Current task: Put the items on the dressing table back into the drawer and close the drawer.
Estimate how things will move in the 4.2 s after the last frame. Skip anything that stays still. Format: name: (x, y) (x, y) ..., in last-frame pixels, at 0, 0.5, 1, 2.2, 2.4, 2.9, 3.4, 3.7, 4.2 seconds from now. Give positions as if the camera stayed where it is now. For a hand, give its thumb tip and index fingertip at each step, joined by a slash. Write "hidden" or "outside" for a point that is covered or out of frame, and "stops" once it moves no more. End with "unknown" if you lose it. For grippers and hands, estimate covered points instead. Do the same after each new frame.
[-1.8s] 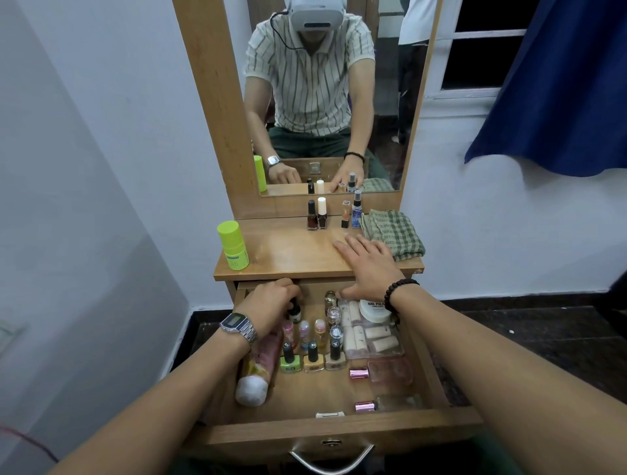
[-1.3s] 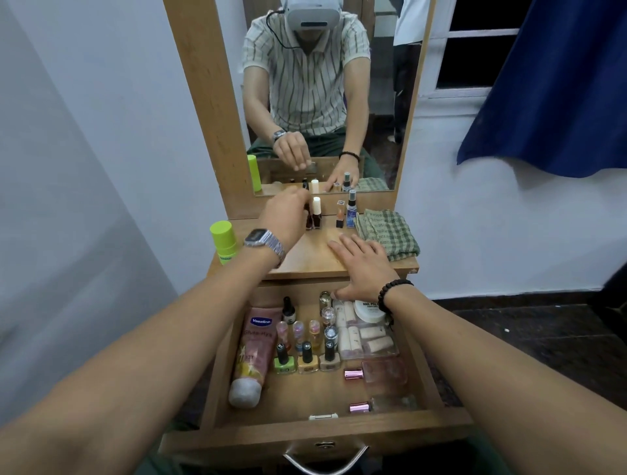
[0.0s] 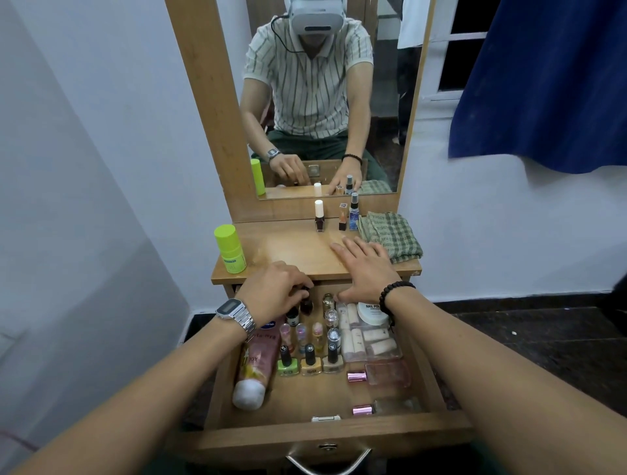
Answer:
dark nail polish with white cap: (319, 215) (319, 215) (319, 215) (314, 298) (315, 304) (317, 313) stops
left hand: (308, 288)/(313, 281) (310, 298)/(312, 291) (318, 280)/(312, 280) (315, 285)/(317, 279) (316, 291)/(319, 286) (321, 301)/(326, 297) (294, 292)/(295, 271) (277, 304)/(283, 267) (268, 311)/(284, 269)
right hand: (334, 294)/(332, 239) (335, 294)/(332, 239) (333, 295)/(332, 239) (334, 294)/(332, 239) (335, 294)/(332, 239) (335, 294)/(332, 239) (334, 293)/(332, 241) (353, 215)/(349, 194) (356, 204)/(355, 202)

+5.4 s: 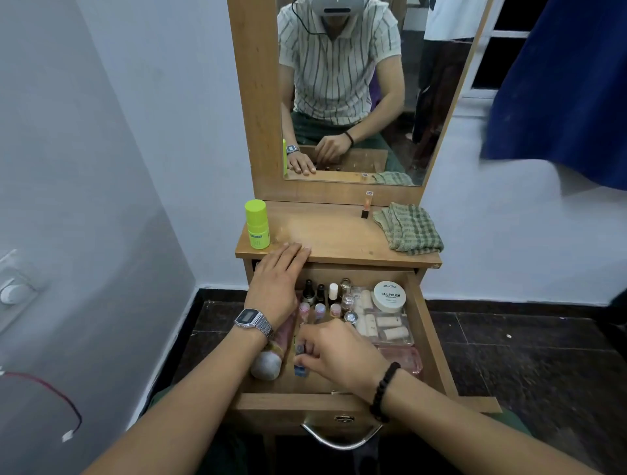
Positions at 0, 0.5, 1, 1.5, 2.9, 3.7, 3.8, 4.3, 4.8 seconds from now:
small orange tube with black cap: (367, 205) (367, 205) (367, 206) (356, 208) (318, 363) stops
lime green deodorant bottle: (258, 224) (258, 224) (258, 224) (258, 224) (258, 224) (258, 224) (258, 224) (257, 226) (322, 265)
left hand: (284, 291)/(306, 250) (284, 291)/(306, 249) (284, 290)/(306, 248) (285, 289)/(306, 248) (283, 291)/(305, 249) (293, 290)/(307, 250) (290, 289)/(303, 255) (285, 291)/(299, 263) (286, 291)/(304, 251)
right hand: (294, 355)/(303, 349) (292, 354)/(300, 342) (370, 203)/(365, 184) (356, 206)/(352, 197) (320, 359)/(310, 348) (305, 319)/(298, 306) (297, 273)/(285, 255) (255, 226)/(247, 203) (325, 271)/(315, 242)

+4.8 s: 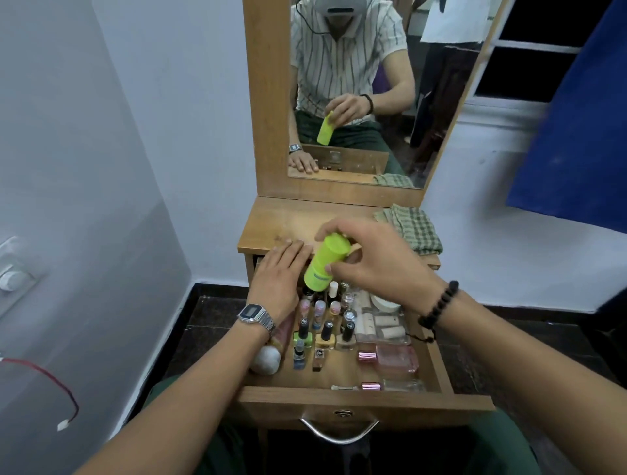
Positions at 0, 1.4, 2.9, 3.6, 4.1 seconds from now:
lime green deodorant bottle: (326, 261) (350, 356) (350, 356) hidden hidden
wooden drawer with metal handle: (343, 410) (342, 407) (337, 316) (334, 280) (334, 271)
left hand: (287, 287)/(305, 248) (303, 380)/(298, 332) (307, 282)/(296, 254) (293, 272)/(298, 250) (283, 262)/(297, 251)
right hand: (329, 267)/(320, 239) (368, 401)/(385, 343) (354, 314)/(372, 257) (361, 279)/(365, 253) (371, 276)/(371, 258)

